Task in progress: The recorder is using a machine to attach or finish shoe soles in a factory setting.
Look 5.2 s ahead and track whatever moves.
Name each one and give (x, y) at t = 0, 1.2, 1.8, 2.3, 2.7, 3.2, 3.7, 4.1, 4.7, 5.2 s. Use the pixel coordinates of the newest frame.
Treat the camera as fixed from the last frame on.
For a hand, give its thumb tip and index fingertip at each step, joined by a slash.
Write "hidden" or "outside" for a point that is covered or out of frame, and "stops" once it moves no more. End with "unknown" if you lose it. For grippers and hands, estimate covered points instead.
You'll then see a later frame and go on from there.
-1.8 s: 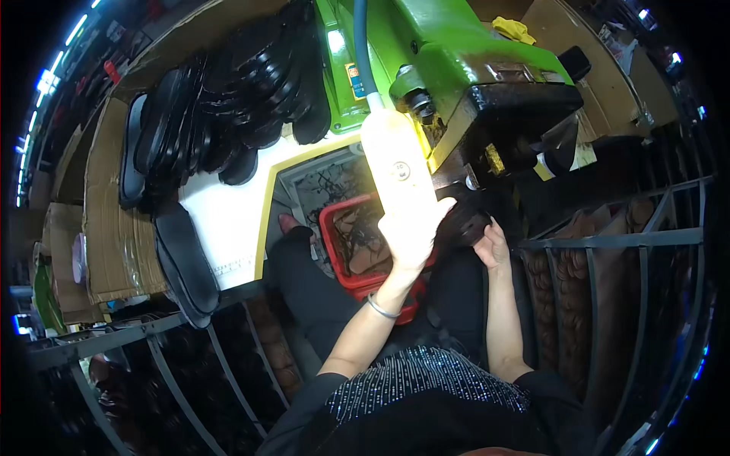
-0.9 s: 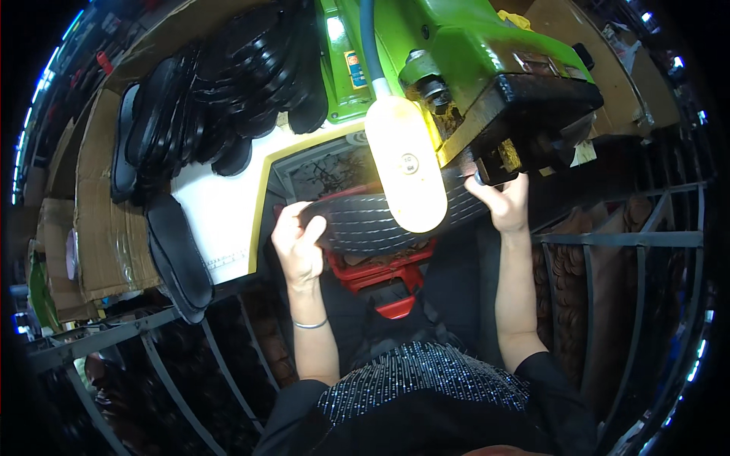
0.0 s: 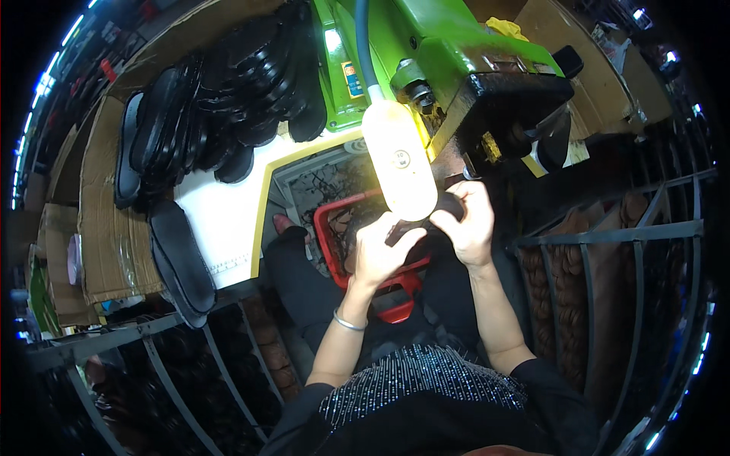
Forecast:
black shoe sole: (420, 219) (419, 223) (414, 237) (592, 143) (564, 128) stops
black shoe sole: (181, 256) (181, 256) (181, 256) (182, 256) (265, 257) (438, 244) (455, 237) (470, 207) (394, 234) (428, 233)
left hand: (421, 234)/(410, 216) (421, 221)/(411, 209) (395, 223)/(388, 225) (212, 313)/(191, 279) (264, 316)/(240, 298) (432, 231)/(413, 208) (422, 213)/(411, 206) (417, 220)/(405, 202) (340, 279)/(338, 265) (412, 226)/(400, 208)
right hand: (431, 213)/(453, 194) (443, 213)/(451, 204) (417, 214)/(426, 202) (597, 187)/(602, 177) (557, 171)/(559, 152) (426, 297)/(428, 271) (463, 287)/(461, 261) (527, 206)/(534, 188) (421, 213)/(434, 191) (433, 286)/(427, 268)

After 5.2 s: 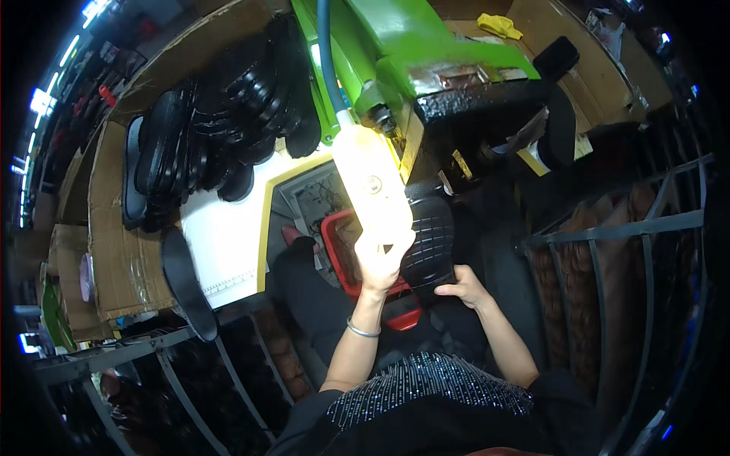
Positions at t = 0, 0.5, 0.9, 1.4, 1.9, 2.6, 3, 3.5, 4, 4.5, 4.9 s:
black shoe sole: (427, 242) (465, 216) (377, 240) (410, 239) (593, 203) (563, 122) stops
black shoe sole: (187, 283) (187, 283) (187, 283) (187, 283) (185, 272) (245, 286) (429, 252) (456, 246) (475, 208) (377, 243) (415, 243)
left hand: (411, 235)/(397, 219) (416, 233)/(400, 211) (307, 234)/(298, 216) (398, 285)/(392, 276) (227, 326)/(187, 296) (242, 313)/(225, 320) (437, 247)/(404, 223) (426, 220)/(416, 219) (422, 223)/(408, 210) (321, 243)/(312, 231) (417, 238)/(411, 221)
right hand: (438, 292)/(431, 275) (523, 176)/(523, 161) (446, 201)/(454, 182) (404, 220)/(423, 198) (597, 234)/(609, 232) (487, 240)/(502, 203) (429, 296)/(430, 282) (485, 284)/(486, 261) (534, 170)/(537, 156) (443, 205)/(448, 178) (415, 218)/(431, 196)

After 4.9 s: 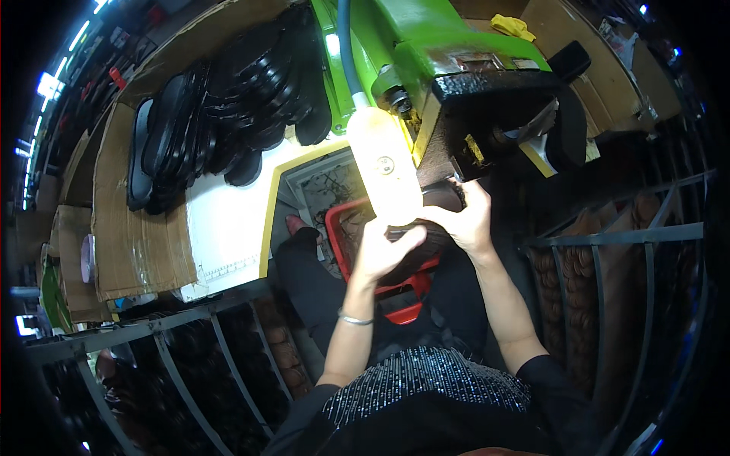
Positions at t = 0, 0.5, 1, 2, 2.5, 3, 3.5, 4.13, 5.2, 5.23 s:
black shoe sole: (420, 234) (458, 235) (433, 212) (554, 221) (566, 125) stops
stack of black shoe soles: (173, 129) (173, 129) (173, 129) (173, 129) (173, 129) (173, 129) (179, 123) (175, 158) (231, 228) (225, 233)
left hand: (421, 231)/(415, 214) (427, 228)/(418, 211) (368, 235)/(356, 217) (416, 273)/(409, 249) (371, 249)/(371, 245) (184, 185)/(177, 182) (168, 156)/(173, 172) (185, 201)/(170, 199) (175, 250)/(166, 249) (173, 245)/(164, 245)
right hand: (421, 211)/(438, 190) (490, 269)/(492, 263) (490, 172)/(493, 167) (546, 236)/(571, 225) (522, 131)/(532, 118) (396, 230)/(398, 227) (236, 185)/(234, 164) (225, 184)/(223, 146) (247, 265)/(264, 238) (242, 270)/(261, 236)

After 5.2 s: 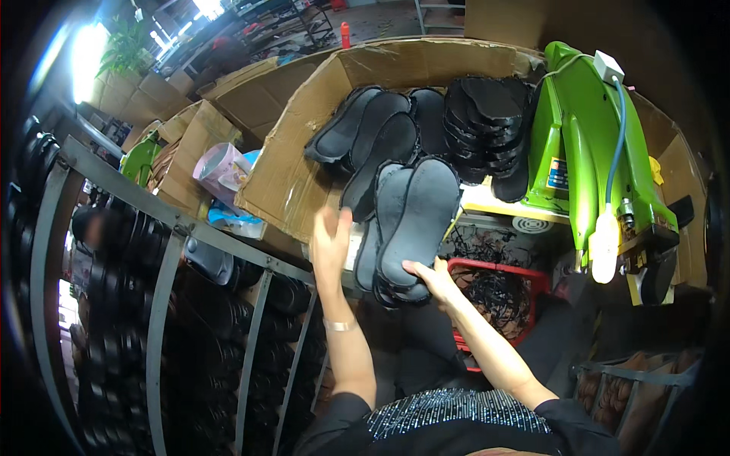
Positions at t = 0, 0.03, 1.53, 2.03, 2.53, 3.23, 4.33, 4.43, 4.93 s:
stack of black shoe soles: (408, 228) (401, 229) (388, 228) stops
black shoe sole: hidden hidden (552, 317) (558, 324) (566, 326) (561, 329) (534, 293) (528, 298) (551, 311)
left hand: (348, 216)/(329, 209) (345, 210)/(327, 204) (568, 298)/(561, 288) (567, 297)/(562, 290) (556, 300)/(552, 298) (559, 296)/(549, 298) (482, 283)/(479, 272) (475, 299)/(474, 288) (546, 298)/(545, 283)
right hand: (409, 266)/(419, 251) (402, 267)/(417, 249) (514, 361)/(524, 338) (511, 368)/(524, 347) (552, 367)/(561, 352) (539, 371)/(545, 356) (580, 301)/(590, 289) (569, 295)/(582, 283) (537, 341)/(543, 325)

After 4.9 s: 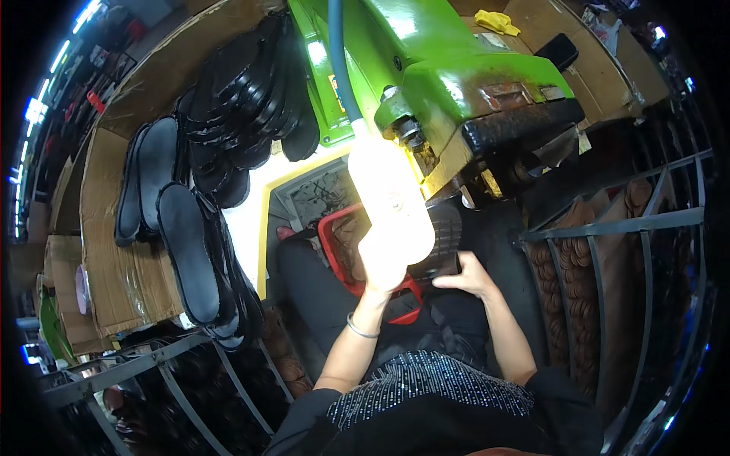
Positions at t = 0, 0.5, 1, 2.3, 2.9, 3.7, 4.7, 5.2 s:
black shoe sole: (433, 242) (445, 244) (481, 238) (474, 213) (477, 220) (380, 249) (419, 240) (425, 245)
left hand: (415, 236)/(404, 221) (433, 232)/(420, 218) (423, 239)/(408, 227) (411, 226)/(398, 230) (415, 216)/(412, 215) (307, 247)/(303, 235) (413, 231)/(402, 225) (397, 246)/(388, 240)
right hand: (439, 276)/(438, 255) (454, 285)/(455, 274) (533, 237)/(537, 217) (536, 174)/(536, 157) (513, 216)/(514, 199) (453, 209)/(460, 192) (444, 221)/(448, 209) (427, 235)/(435, 221)

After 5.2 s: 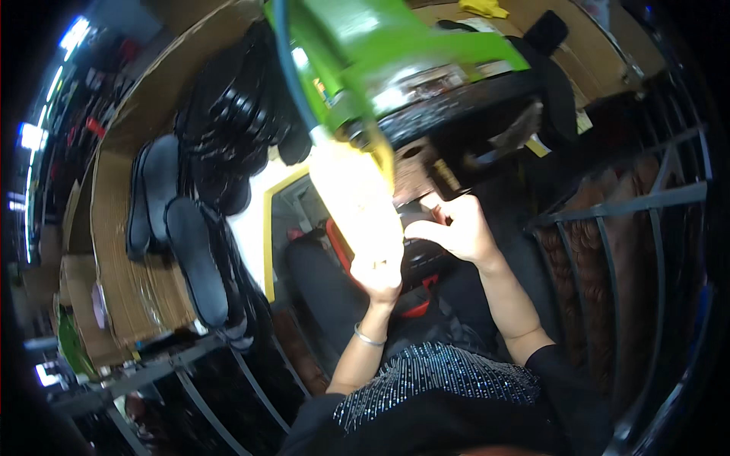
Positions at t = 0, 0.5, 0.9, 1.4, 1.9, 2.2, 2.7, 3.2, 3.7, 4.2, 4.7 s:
black shoe sole: (417, 242) (555, 92) (552, 96) (552, 96) (552, 96) (552, 96) (552, 96) (552, 96) hidden hidden hidden
black shoe sole: (198, 262) (196, 256) (202, 260) (400, 263) (434, 247) (438, 248) (441, 250) (481, 220) (439, 217) (385, 250) (429, 242)
left hand: (389, 245)/(380, 241) (231, 308)/(199, 295) (219, 313)/(205, 308) (398, 265)/(344, 244) (411, 223)/(405, 215) (428, 242)/(399, 221) (413, 219)/(403, 225) (418, 228)/(400, 217) (362, 245)/(351, 232) (361, 292)/(355, 278) (412, 240)/(398, 223)
right hand: (414, 233)/(421, 218) (574, 136)/(580, 126) (541, 175)/(546, 168) (424, 289)/(420, 275) (440, 298)/(435, 281) (445, 300)/(442, 287) (449, 299)/(446, 286) (537, 231)/(544, 212) (500, 180)/(502, 158) (415, 217)/(424, 177) (445, 285)/(440, 269)

